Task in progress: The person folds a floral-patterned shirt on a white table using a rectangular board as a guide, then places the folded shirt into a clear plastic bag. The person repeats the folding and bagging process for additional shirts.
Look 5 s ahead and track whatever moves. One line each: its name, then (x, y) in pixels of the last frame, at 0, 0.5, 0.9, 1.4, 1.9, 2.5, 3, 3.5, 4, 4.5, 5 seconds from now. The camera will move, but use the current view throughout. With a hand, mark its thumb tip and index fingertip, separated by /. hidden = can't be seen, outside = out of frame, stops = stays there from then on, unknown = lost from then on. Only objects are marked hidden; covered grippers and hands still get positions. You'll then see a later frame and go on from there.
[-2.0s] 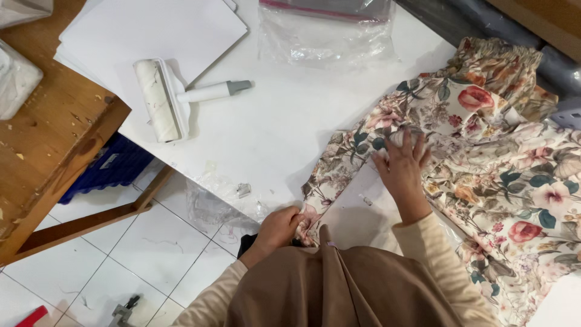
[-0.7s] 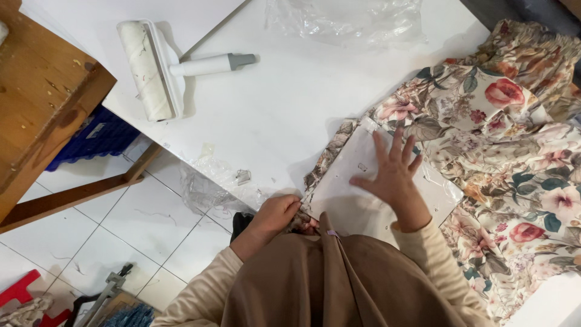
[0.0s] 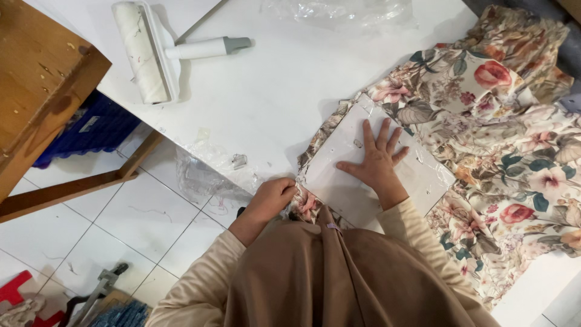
cream floral shirt: (477, 159) (477, 193) (439, 197) (508, 223) (478, 195) (444, 204) (434, 200) (465, 208) (451, 190) (442, 192) (443, 194)
white rectangular folding board: (377, 165) (378, 179) (363, 177) (394, 179) (403, 180) (391, 180) (389, 172) (410, 156) (405, 154) (402, 150) (389, 150)
left hand: (296, 189)/(294, 188) (288, 240)/(285, 221) (282, 263)/(278, 253) (351, 149)/(355, 121) (344, 167)/(348, 162) (346, 152)/(345, 150) (348, 149)/(348, 147) (347, 152)/(344, 149) (340, 148)/(337, 144) (341, 142)/(337, 139) (324, 147)/(323, 144)
right hand: (337, 168)/(368, 122) (336, 172)/(367, 127) (335, 174)/(363, 128) (350, 175)/(376, 132) (356, 167)/(372, 142) outside (391, 309)/(382, 291) (545, 321)/(555, 322) (516, 256)/(527, 256) outside (517, 237)/(527, 234)

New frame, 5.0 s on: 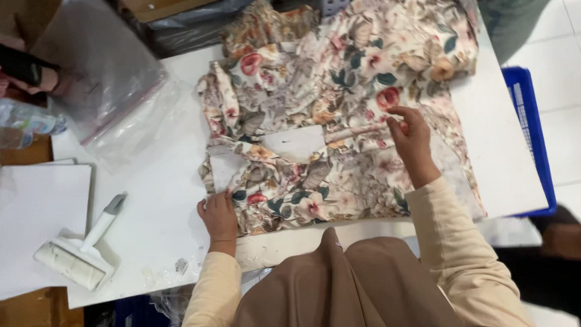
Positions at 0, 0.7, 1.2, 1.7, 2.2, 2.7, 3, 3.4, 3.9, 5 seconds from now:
cream floral shirt: (331, 141) (313, 117) (333, 136) (333, 140) (338, 141) (337, 138) (337, 134) (321, 139) (314, 128) (311, 113)
white rectangular folding board: (283, 147) (226, 163) (270, 161) (264, 162) (266, 159) (260, 161) (259, 161) (242, 160) stops
left hand: (229, 194)/(227, 193) (233, 188)/(225, 185) (237, 201)/(231, 189) (235, 203)/(229, 193) (231, 204)/(231, 193) (236, 210)/(233, 200) (234, 206)/(233, 199) (202, 165)/(199, 155) (223, 87)/(217, 82) (187, 121)/(185, 120)
right hand: (391, 120)/(394, 111) (212, 63)/(211, 63) (430, 144)/(412, 145) (434, 171)/(436, 165) (419, 176)/(437, 162) (474, 116)/(481, 113) (433, 160)/(450, 151) (451, 103)/(462, 90) (357, 31)/(338, 9) (390, 46)/(395, 34)

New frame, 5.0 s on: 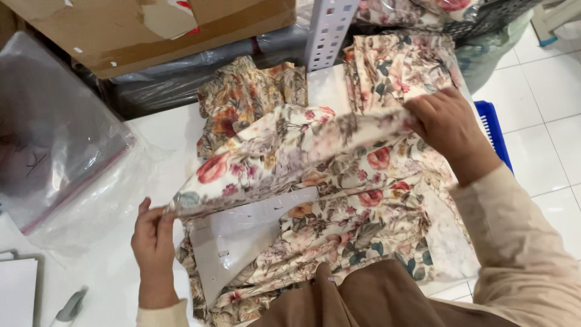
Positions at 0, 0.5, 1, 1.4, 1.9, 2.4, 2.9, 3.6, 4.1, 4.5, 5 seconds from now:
cream floral shirt: (322, 191) (331, 226) (343, 225) (347, 232) (351, 238) (356, 253) (347, 249) (335, 240) (345, 238) (349, 238) (336, 236)
left hand: (170, 216)/(167, 214) (190, 252)/(189, 250) (261, 182)/(251, 168) (351, 248)/(353, 246) (273, 272)/(258, 257) (257, 289)/(261, 283) (244, 286)/(244, 277) outside/(177, 293) (331, 265)/(338, 260) (315, 266)/(321, 263) (305, 253)/(307, 249)
right hand: (406, 120)/(411, 108) (435, 250)/(426, 238) (427, 248)/(428, 234) (375, 194)/(350, 201) (434, 316)/(416, 276) outside (509, 269)/(490, 255) (403, 285)/(397, 252) (426, 267)/(429, 262) (446, 272)/(445, 268) (441, 239)/(433, 234)

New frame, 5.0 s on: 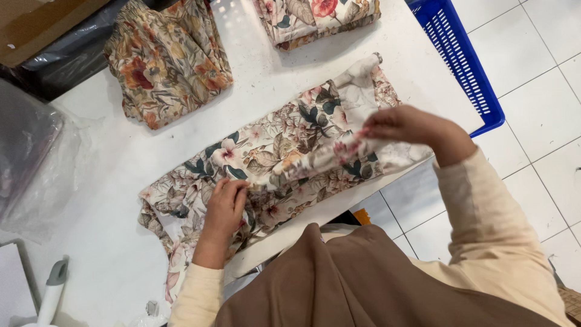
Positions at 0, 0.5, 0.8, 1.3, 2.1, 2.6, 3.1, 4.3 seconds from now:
cream floral shirt: (277, 165) (277, 166) (277, 165) (284, 167) (258, 182) (254, 178) (248, 196) (269, 166)
left hand: (246, 188)/(247, 183) (245, 187)/(245, 180) (244, 173)/(243, 168) (173, 273)/(166, 266) (182, 299)/(160, 298) (187, 290)/(174, 289) outside (200, 208)/(199, 203)
right hand: (368, 134)/(364, 133) (366, 121)/(368, 123) (324, 129)/(326, 100) (303, 150)/(297, 133) (202, 301)/(174, 303) (202, 303)/(173, 304) outside (330, 97)/(301, 74)

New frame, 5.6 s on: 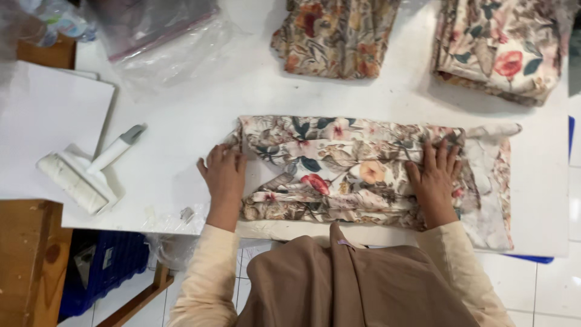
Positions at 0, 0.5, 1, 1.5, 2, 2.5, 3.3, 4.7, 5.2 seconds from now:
cream floral shirt: (372, 175) (383, 163) (370, 182) (397, 181) (412, 172) (410, 177) (412, 178) (361, 174) (445, 157)
white rectangular folding board: (261, 173) (205, 171) (285, 140) (285, 140) (285, 140) (285, 140) (285, 140) (285, 140) hidden
left hand: (247, 157)/(238, 151) (151, 172)/(150, 175) (256, 159)/(242, 140) (469, 158)/(481, 144) (507, 203)/(511, 204) (478, 235)/(481, 236) (519, 198)/(518, 198) (410, 138)/(425, 126) unknown
right hand: (408, 163)/(427, 140) (416, 163)/(434, 142) (422, 178)/(443, 157) (514, 260)/(542, 272) (510, 258)/(529, 260) (508, 269)/(533, 281) (525, 267)/(535, 275) (375, 186)/(401, 162) (401, 170)/(425, 148)

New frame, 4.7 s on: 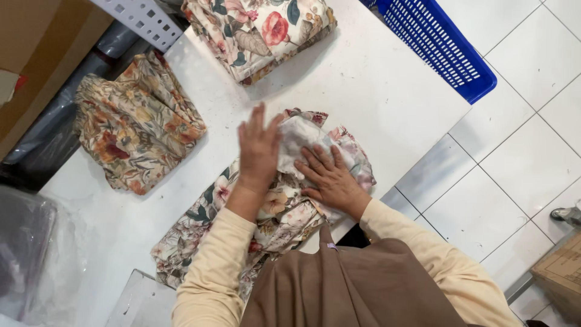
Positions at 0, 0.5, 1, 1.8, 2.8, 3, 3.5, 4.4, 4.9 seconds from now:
cream floral shirt: (277, 200) (317, 121) (306, 114) (294, 161) (334, 134) (329, 127) (329, 129) (330, 121) (325, 125)
white rectangular folding board: (143, 304) hidden hidden (162, 324) (187, 274) stops
right hand: (299, 192)/(294, 159) (301, 163)/(296, 132) (299, 164)/(299, 134) (253, 236)/(229, 214) (360, 114)/(330, 123) (375, 88)/(346, 99) (392, 132)/(393, 122) (377, 148)/(365, 152) (373, 123)/(377, 119)

